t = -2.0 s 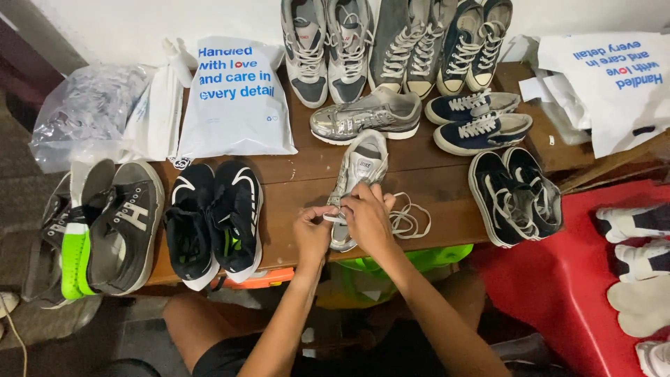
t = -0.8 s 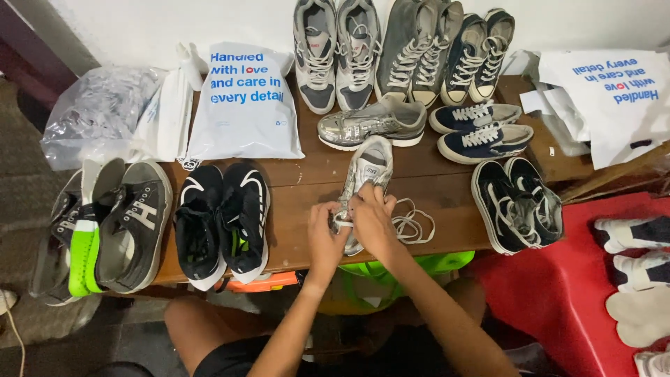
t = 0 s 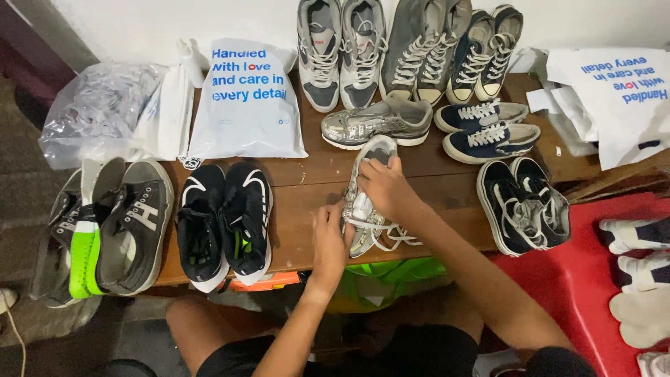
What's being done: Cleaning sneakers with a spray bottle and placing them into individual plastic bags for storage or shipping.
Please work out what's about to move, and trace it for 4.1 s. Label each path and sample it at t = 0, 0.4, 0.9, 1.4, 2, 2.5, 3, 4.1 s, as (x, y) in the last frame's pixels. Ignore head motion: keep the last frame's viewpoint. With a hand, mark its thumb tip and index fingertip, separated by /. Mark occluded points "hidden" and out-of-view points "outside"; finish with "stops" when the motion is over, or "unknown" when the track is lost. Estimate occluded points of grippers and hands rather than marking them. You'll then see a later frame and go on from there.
white shoelace: (389, 232) (389, 232) (389, 232) (389, 232) (395, 229) (394, 229) (415, 212) (411, 216)
left hand: (349, 223)/(345, 208) (350, 222)/(347, 207) (351, 225)/(347, 210) (356, 227)/(347, 209) (362, 225)/(366, 218) (368, 217)/(373, 209) (324, 185)/(316, 213) (372, 174)/(376, 185)
right hand: (354, 184)/(367, 189) (357, 167)/(368, 171) (363, 143)/(380, 148) (377, 143)/(376, 137) (376, 221)/(378, 217) (373, 222)/(376, 216) (422, 196)/(421, 211) (382, 173)/(381, 193)

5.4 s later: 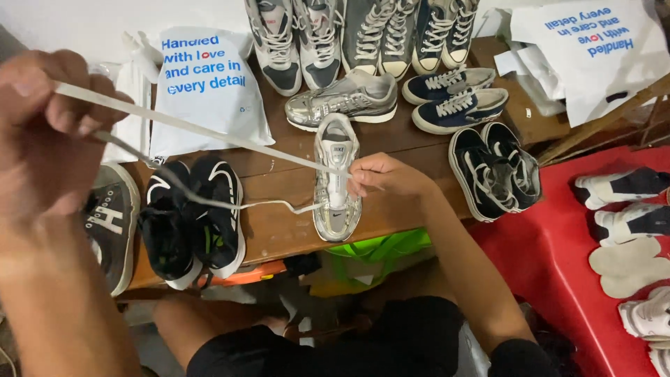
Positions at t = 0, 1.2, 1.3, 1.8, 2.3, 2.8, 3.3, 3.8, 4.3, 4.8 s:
silver sneaker: (336, 178) (349, 176) (358, 177) (369, 181) (368, 181) (369, 181) (373, 180) (381, 179) stops
white shoelace: (209, 157) hidden hidden hidden (233, 201) (302, 205) (300, 194) stops
right hand: (354, 176)/(364, 195) (392, 172)/(388, 163) (406, 178)/(402, 171) (416, 191)/(413, 179) (407, 184)/(409, 172) (405, 186)/(402, 183) (401, 160)/(395, 158) (407, 163)/(401, 159) (410, 169)/(401, 160) (403, 174)/(395, 168)

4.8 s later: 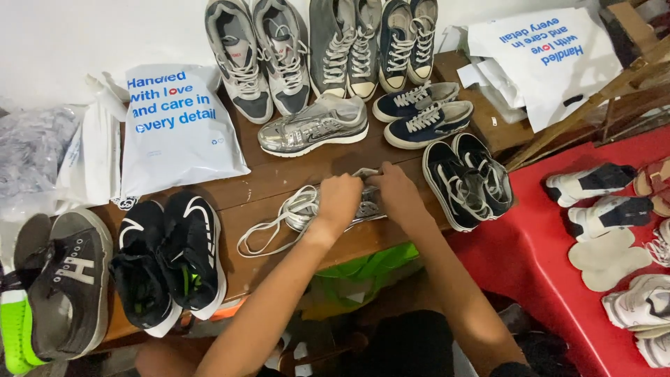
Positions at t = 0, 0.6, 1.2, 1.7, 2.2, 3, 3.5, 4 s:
silver sneaker: (361, 201) (343, 207) (336, 208) (341, 209) (340, 208) (345, 202) (340, 204) (340, 205)
white shoelace: (280, 223) (267, 230) (281, 218) (259, 224) (257, 224) (261, 203) (291, 200) (275, 201)
left hand: (349, 193)/(354, 196) (339, 192)/(341, 192) (277, 208)/(290, 199) (332, 206)/(330, 195) (326, 203)/(325, 199) (297, 241)/(304, 190) (281, 201)/(277, 195) (294, 220)/(293, 211)
right hand: (380, 193)/(371, 187) (354, 190)/(358, 196) (348, 186)/(352, 193) (349, 188)/(353, 192) (350, 198)/(347, 180) (328, 196)/(332, 196) stops

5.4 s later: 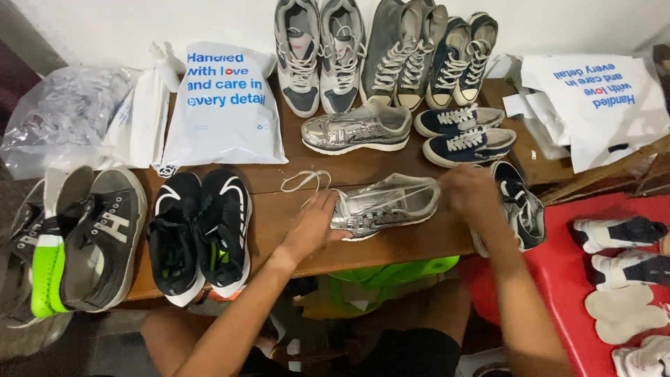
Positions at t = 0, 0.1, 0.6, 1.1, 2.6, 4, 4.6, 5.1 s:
silver sneaker: (383, 206) (382, 206) (382, 208) (382, 207) (371, 207) (347, 214) stops
white shoelace: (345, 196) (353, 196) (366, 194) (368, 193) (331, 185) (311, 191) (334, 197) (337, 196)
left hand: (349, 238)/(337, 194) (348, 236)/(337, 194) (360, 211)/(350, 182) (360, 205)/(359, 203) (353, 238)/(326, 194) (322, 252)/(306, 206) (325, 254)/(299, 201) (332, 213)/(329, 214)
right hand: (446, 182)/(442, 186) (465, 174)/(464, 176) (416, 155)/(415, 154) (418, 144)/(414, 145) (371, 204)/(367, 203) (349, 206)/(356, 211) (394, 168)/(392, 169) (375, 168)/(370, 165)

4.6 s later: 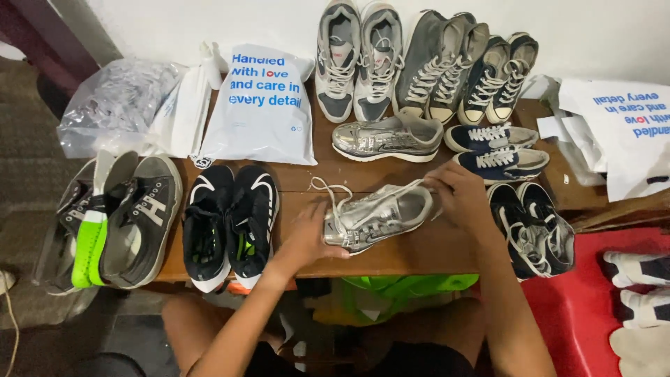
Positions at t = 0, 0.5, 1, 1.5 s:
white shoelace: (361, 203) (365, 202) (351, 209) (337, 212)
left hand: (347, 258)/(325, 204) (357, 218)/(355, 219) (354, 219)/(355, 219) (328, 230)/(334, 227)
right hand: (424, 180)/(422, 180) (406, 177)/(401, 174) (354, 217)/(362, 219) (366, 216)/(362, 222)

